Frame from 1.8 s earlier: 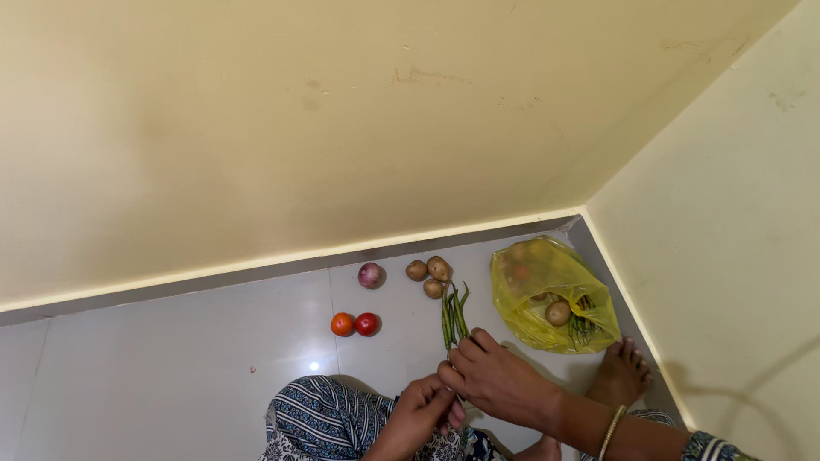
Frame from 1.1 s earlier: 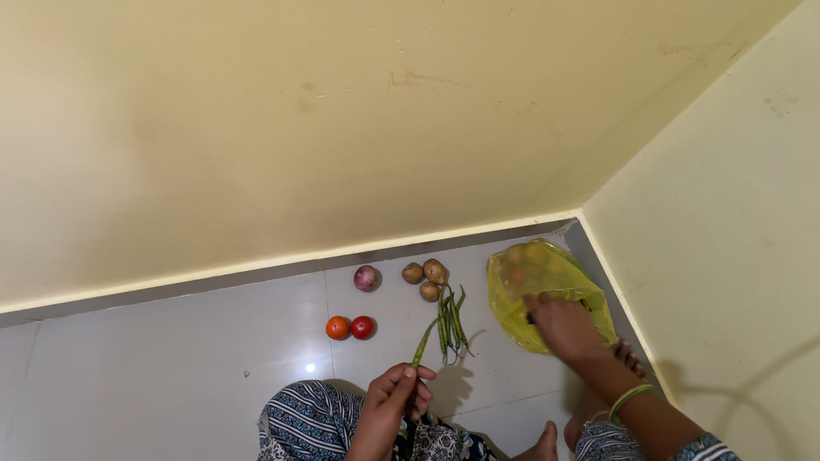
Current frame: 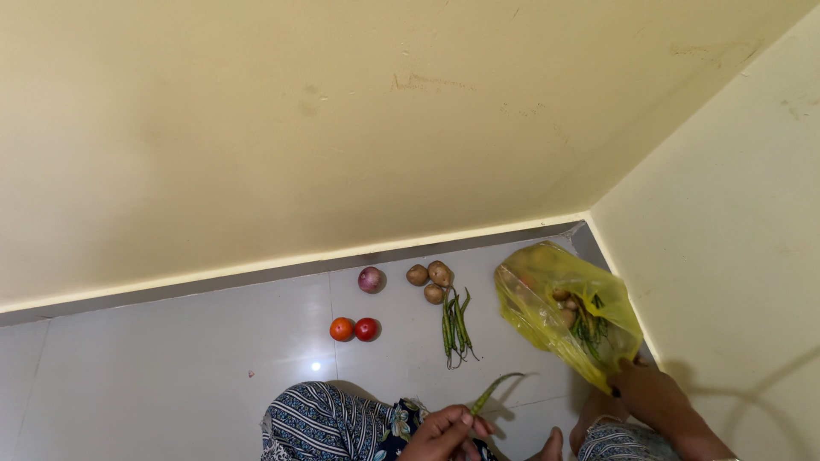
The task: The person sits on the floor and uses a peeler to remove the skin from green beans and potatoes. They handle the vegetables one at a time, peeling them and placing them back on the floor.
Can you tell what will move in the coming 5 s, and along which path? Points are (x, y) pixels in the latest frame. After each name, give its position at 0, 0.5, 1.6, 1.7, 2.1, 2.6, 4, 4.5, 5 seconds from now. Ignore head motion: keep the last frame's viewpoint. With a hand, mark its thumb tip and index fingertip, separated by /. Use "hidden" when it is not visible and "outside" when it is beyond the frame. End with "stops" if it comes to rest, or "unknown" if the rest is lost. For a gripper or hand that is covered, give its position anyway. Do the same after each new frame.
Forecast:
long green chili: (487, 393) hidden (478, 370) (481, 395) (432, 430) (442, 418) (439, 348) (449, 359) (459, 370)
small black scrub pad: (604, 375) (647, 400) hidden hidden hidden hidden (541, 327) (458, 404) (510, 313)
yellow plastic bag of vegetables: (568, 310) (577, 307) (553, 293) (558, 294) stops
left hand: (470, 420)/(478, 435) (472, 440)/(473, 457) (466, 396)/(482, 414) (464, 417)/(475, 437) (406, 449)/(420, 458) (409, 430)/(428, 437) (430, 377)/(451, 383) (447, 389)/(462, 397) (451, 396)/(466, 415)
right hand: (620, 391)/(616, 388) (633, 410)/(619, 389) (620, 401)/(603, 378) (622, 405)/(604, 382) (635, 415)/(615, 392) (650, 426)/(629, 405) (530, 348)/(530, 325) (459, 396)/(443, 375) (519, 307)/(511, 304)

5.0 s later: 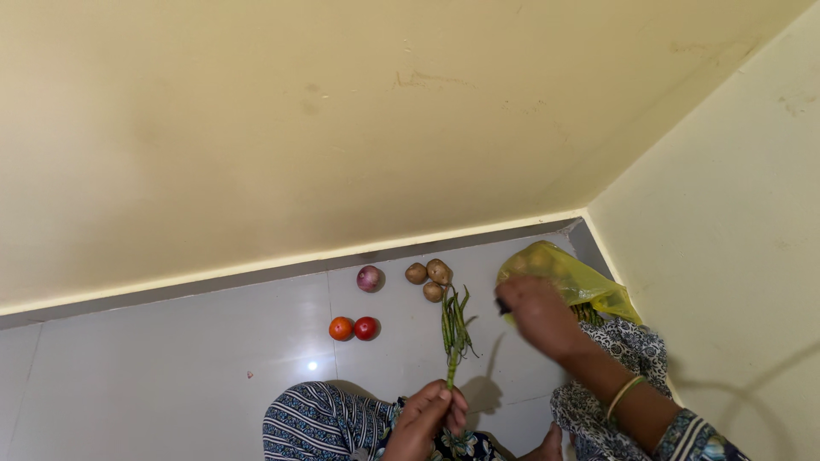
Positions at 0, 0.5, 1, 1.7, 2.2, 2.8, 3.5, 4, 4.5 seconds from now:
long green chili: (452, 364) (430, 355) (431, 362) stops
small black scrub pad: (502, 306) (570, 315) (567, 332) hidden hidden (568, 329) (564, 318) (572, 325) (591, 290)
yellow plastic bag of vegetables: (565, 284) (554, 295) (554, 299) (563, 307) (554, 298) stops
left hand: (444, 390)/(459, 408) (426, 385)/(447, 393) (429, 393)/(449, 396) (428, 391)/(448, 396) (430, 393)/(449, 398) (436, 396)/(455, 401) (438, 399)/(457, 404) (436, 394)/(454, 400) (436, 392)/(455, 397)
right hand: (511, 301)/(503, 298) (576, 316)/(574, 313) (575, 330)/(569, 310) (621, 390)/(621, 381) (598, 359)/(590, 336) (578, 326)/(560, 307) (566, 325)/(564, 316) (585, 327)/(563, 314) (574, 295)/(584, 283)

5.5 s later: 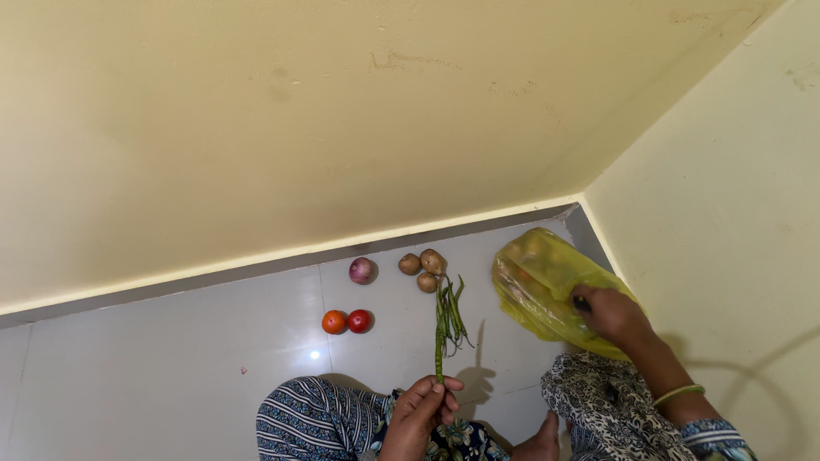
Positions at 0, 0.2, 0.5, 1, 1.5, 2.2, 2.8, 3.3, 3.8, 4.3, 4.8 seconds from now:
long green chili: (438, 355) (438, 353) (429, 340) (454, 337) (441, 333) (430, 316) hidden hidden (465, 357) (449, 341) (450, 342)
small black scrub pad: (582, 303) (582, 312) (571, 295) (488, 321) (526, 294) hidden hidden hidden hidden (524, 282) (435, 346)
left hand: (438, 383)/(458, 386) (437, 382)/(457, 386) (434, 372)/(454, 371) (459, 364)/(478, 356) (452, 359)/(468, 355) (440, 358)/(454, 366) (453, 364)/(472, 378) (457, 368)/(471, 383) (466, 375)/(480, 397) (450, 369)/(464, 389) (440, 364)/(456, 383)
right hand: (582, 311)/(574, 299) (593, 312)/(575, 299) (546, 307)/(529, 262) (466, 330)/(459, 282) (505, 301)/(516, 257) (461, 371)/(426, 355) (465, 366)/(455, 351) (461, 368)/(456, 354) (475, 339)/(464, 323) (505, 298)/(515, 261) (473, 371)/(441, 351)

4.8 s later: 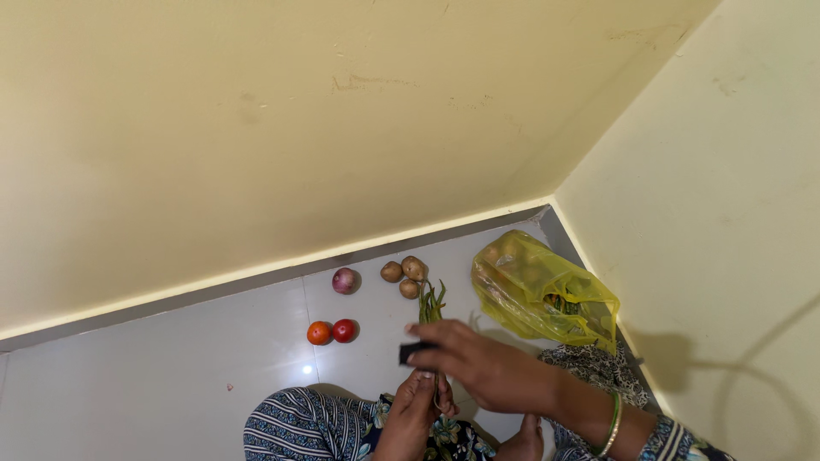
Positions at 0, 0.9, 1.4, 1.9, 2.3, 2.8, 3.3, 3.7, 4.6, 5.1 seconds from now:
long green chili: (434, 348) (436, 350) (416, 338) (421, 349) (425, 358) (429, 346) (438, 359) (446, 370) stops
yellow-green chili: (444, 348) (446, 353) (428, 342) (432, 353) (434, 363) (443, 347) (449, 361) (454, 371) stops
small black scrub pad: (416, 352) (454, 310) (456, 319) (423, 358) (430, 349) (471, 294) hidden hidden (433, 377) (452, 352)
left hand: (427, 371)/(443, 388) (431, 378)/(446, 401) (417, 367)/(433, 386) (421, 369)/(439, 387) (427, 371)/(442, 393) (432, 375)/(446, 397) (431, 379)/(447, 398) (444, 384)/(459, 410) stops
right hand: (455, 374)/(422, 357) (476, 317)/(458, 297) (468, 333)/(444, 305) (446, 375)/(428, 352) (450, 355)/(438, 336) (487, 307)/(475, 281) (439, 384)/(417, 367) (450, 353)/(437, 340) (442, 393)/(422, 382) (450, 359)/(436, 351)

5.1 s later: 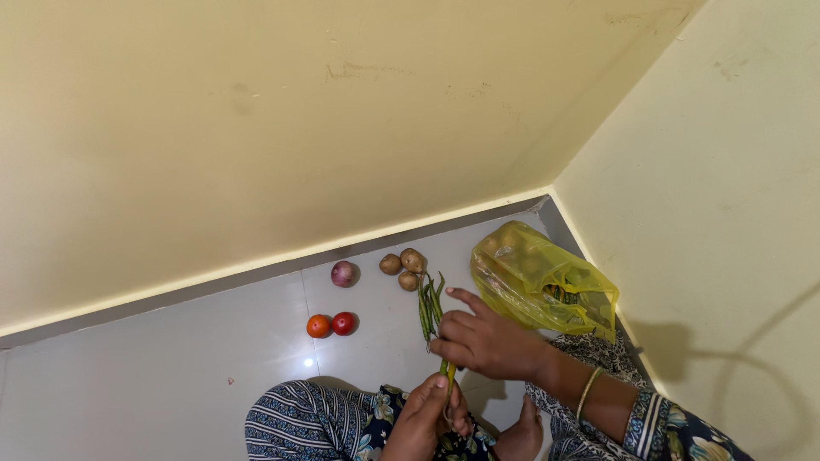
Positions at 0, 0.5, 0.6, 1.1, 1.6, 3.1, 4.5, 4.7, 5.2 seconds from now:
long green chili: (443, 364) (431, 351) (427, 350) (438, 355) (448, 361) (425, 298) stops
yellow-green chili: (452, 368) (444, 353) (439, 351) (450, 357) (460, 364) (434, 302) stops
small black scrub pad: (452, 343) (469, 322) (476, 317) (477, 322) (478, 326) (491, 320) stops
left hand: (442, 375)/(453, 402) (427, 376)/(439, 403) (423, 375)/(435, 402) (442, 387)/(456, 410) (442, 392)/(454, 420) (427, 311)/(424, 323) (426, 321)/(423, 333) (426, 317)/(422, 330) (438, 316)/(424, 332)
right hand: (450, 350)/(436, 343) (472, 316)/(461, 307) (478, 313)/(465, 299) (449, 382)/(433, 373) (481, 320)/(470, 312) (499, 317)/(484, 310) stops

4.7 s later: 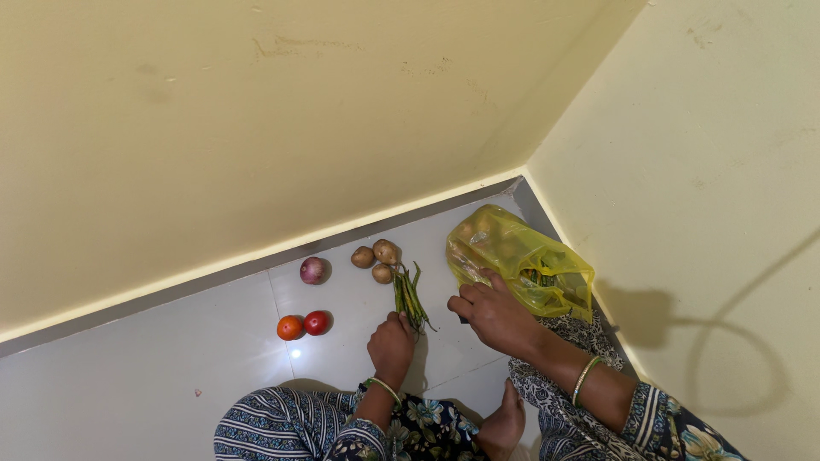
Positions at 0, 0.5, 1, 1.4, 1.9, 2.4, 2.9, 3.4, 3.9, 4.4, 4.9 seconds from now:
small black scrub pad: (464, 318) (465, 317) hidden hidden hidden hidden hidden (508, 311) (407, 391) (408, 342) hidden
small brown potato: hidden hidden hidden hidden hidden hidden hidden (493, 313) (390, 387) (413, 379) hidden
left hand: (403, 314)/(400, 327) (415, 312)/(403, 329) (409, 341)/(402, 359) (429, 361)/(427, 379) (430, 369)/(431, 390) (431, 375)/(434, 399) (428, 381)/(438, 406) (396, 373)/(417, 391) (369, 370)/(403, 350) (402, 380)/(408, 343) (381, 368)/(387, 334)
right hand: (470, 314)/(459, 309) (470, 314)/(461, 309) (547, 279)/(547, 274) (534, 291)/(517, 281) (514, 309)/(497, 302) (520, 295)/(510, 291) (520, 300)/(515, 291) (497, 337)/(485, 301) (398, 412)/(367, 380) (386, 362)/(391, 332) (389, 395)/(358, 365)

